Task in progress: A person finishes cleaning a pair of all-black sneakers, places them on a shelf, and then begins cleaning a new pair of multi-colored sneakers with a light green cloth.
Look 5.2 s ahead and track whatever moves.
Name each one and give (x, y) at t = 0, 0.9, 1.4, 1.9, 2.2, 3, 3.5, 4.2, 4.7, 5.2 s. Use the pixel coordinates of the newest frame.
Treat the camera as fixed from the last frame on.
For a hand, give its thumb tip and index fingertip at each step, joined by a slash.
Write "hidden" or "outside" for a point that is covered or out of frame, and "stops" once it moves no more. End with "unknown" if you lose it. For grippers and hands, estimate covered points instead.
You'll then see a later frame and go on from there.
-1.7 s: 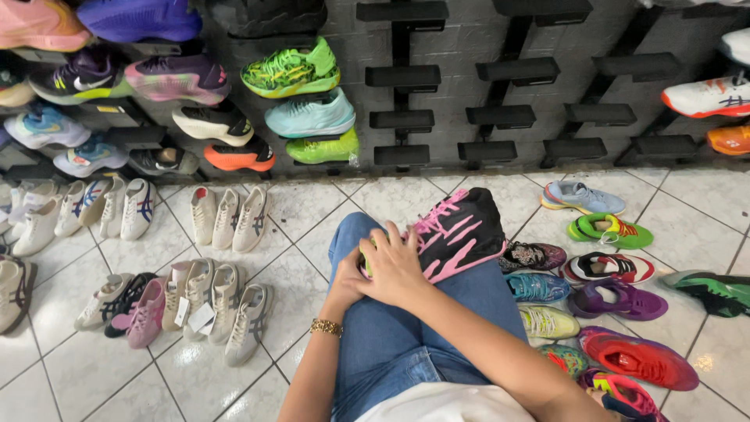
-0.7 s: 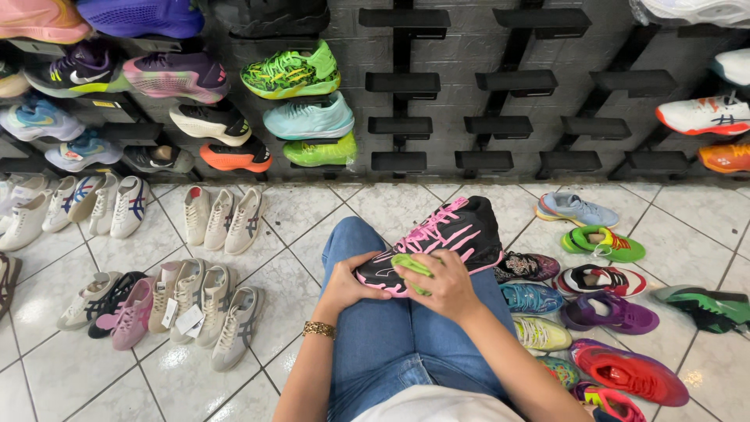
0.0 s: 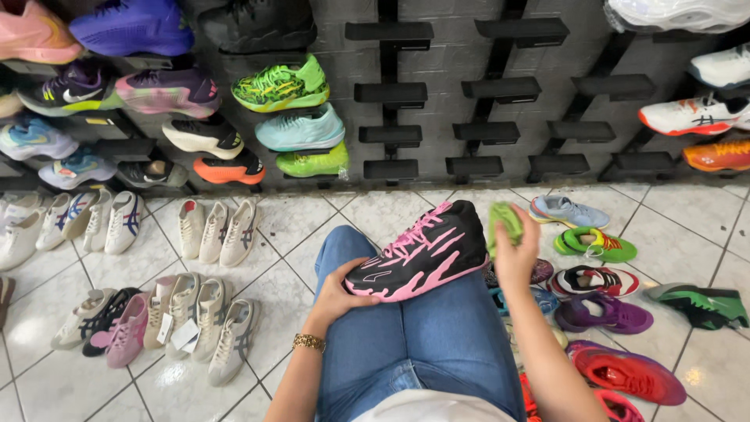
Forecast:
black and pink sneaker: (422, 256) (420, 249) (427, 250) (430, 252) (425, 254) (421, 257) (417, 257) (431, 271) (423, 267) (421, 261)
light green cloth: (504, 224) (455, 214) (498, 241) (399, 282) (430, 268) (470, 252) (463, 245) (361, 273) (417, 284) (496, 238)
left hand: (381, 305)/(369, 259) (407, 295)/(377, 254) (403, 301)/(378, 254) (398, 300)/(379, 257) (400, 299)/(380, 255) (398, 290)/(378, 255) (387, 285)/(366, 257) (376, 322)/(359, 247) (380, 310)/(372, 264) (380, 294)/(370, 262)
right hand: (502, 221)/(516, 203) (443, 222)/(450, 201) (495, 232)/(506, 221) (395, 293)/(386, 285) (424, 275)/(418, 268) (468, 260)/(461, 246) (457, 254)/(452, 239) (368, 288)/(353, 270) (415, 289)/(405, 282) (497, 235)/(498, 218)

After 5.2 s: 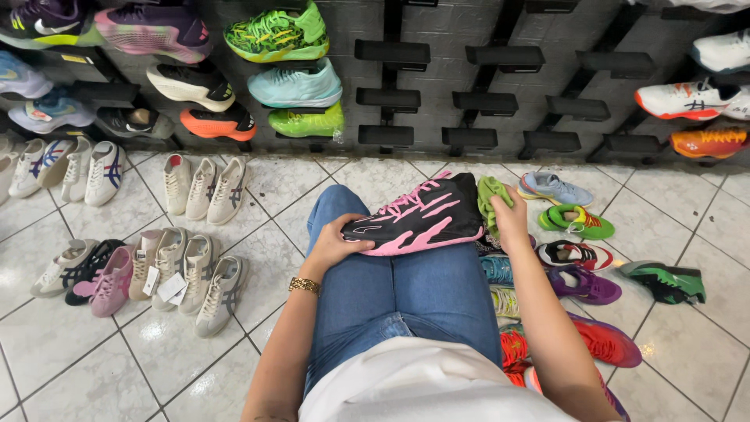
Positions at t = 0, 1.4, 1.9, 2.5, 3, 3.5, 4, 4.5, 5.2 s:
light green cloth: (491, 202) (494, 212) (389, 229) (399, 241) (496, 210) (497, 208) (400, 230) (354, 222) (429, 233)
left hand: (375, 248)/(366, 218) (375, 251)/(368, 217) (375, 251)/(366, 217) (375, 256)/(367, 219) (374, 254)/(369, 216) (373, 252)/(366, 216) (374, 259)/(336, 192) (375, 261)/(311, 193) (372, 249)/(363, 210)
right hand: (493, 198)/(495, 182) (493, 199)/(495, 196) (381, 241)/(381, 225) (394, 250)/(387, 238) (491, 210)/(503, 201) (489, 199)/(495, 189) (396, 243)/(391, 222) (355, 226)/(347, 217) (422, 255)/(412, 245)

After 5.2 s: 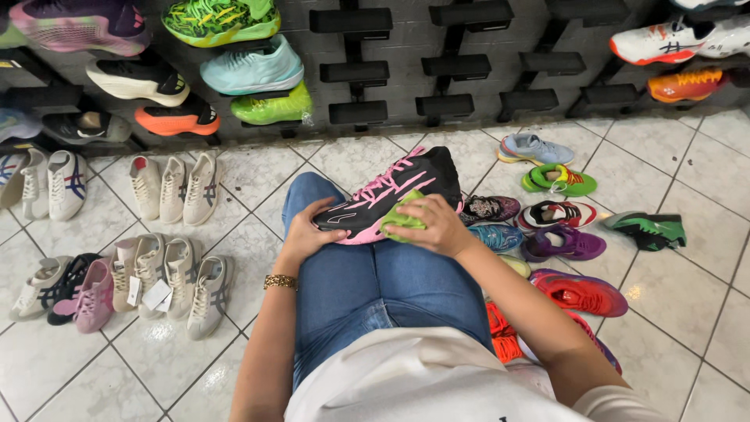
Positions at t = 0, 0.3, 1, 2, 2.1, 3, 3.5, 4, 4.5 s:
black and pink sneaker: (391, 198) (388, 198) (386, 155) outside outside outside outside outside outside
light green cloth: (403, 216) (461, 185) (478, 132) outside outside outside outside outside outside
left hand: (348, 238)/(335, 198) (349, 236)/(334, 197) (338, 194)/(308, 141) outside outside outside outside outside outside
right hand: (398, 239)/(387, 230) (454, 190)/(453, 173) (454, 157)/(474, 112) outside outside outside outside outside outside

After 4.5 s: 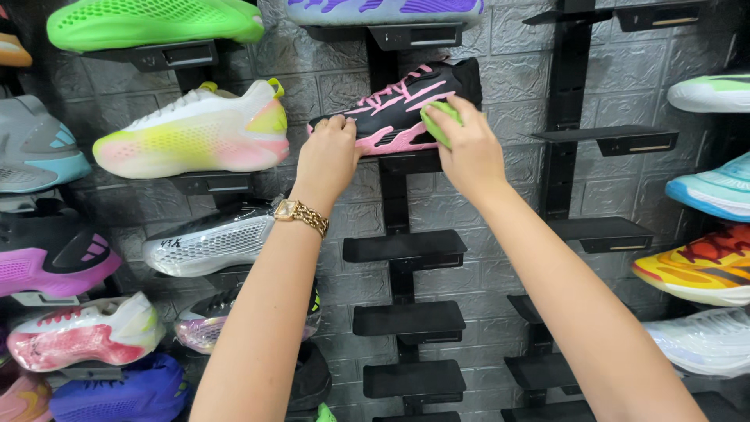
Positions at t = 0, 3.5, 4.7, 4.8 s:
light green cloth: (438, 121) outside outside outside
left hand: (363, 151)/(350, 122) outside outside outside
right hand: (439, 136)/(429, 112) outside outside outside

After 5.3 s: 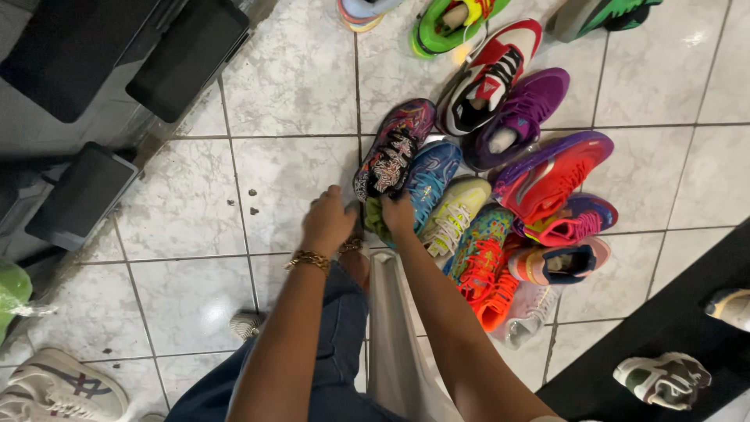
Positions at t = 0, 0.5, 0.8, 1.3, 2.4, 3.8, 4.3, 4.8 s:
light green cloth: (376, 218) (383, 226) (380, 268) (363, 289) outside outside outside outside
multicolored swirl sneaker with zebra heel: (394, 152) (378, 171) (370, 187) (208, 354) outside outside outside outside
left hand: (353, 208)/(339, 192) (361, 230)/(341, 206) (346, 268)/(345, 194) (179, 420)/(100, 363) outside outside outside outside
right hand: (384, 195)/(401, 190) (389, 205)/(392, 203) (378, 240)/(378, 234) (353, 256)/(361, 234) outside outside outside outside

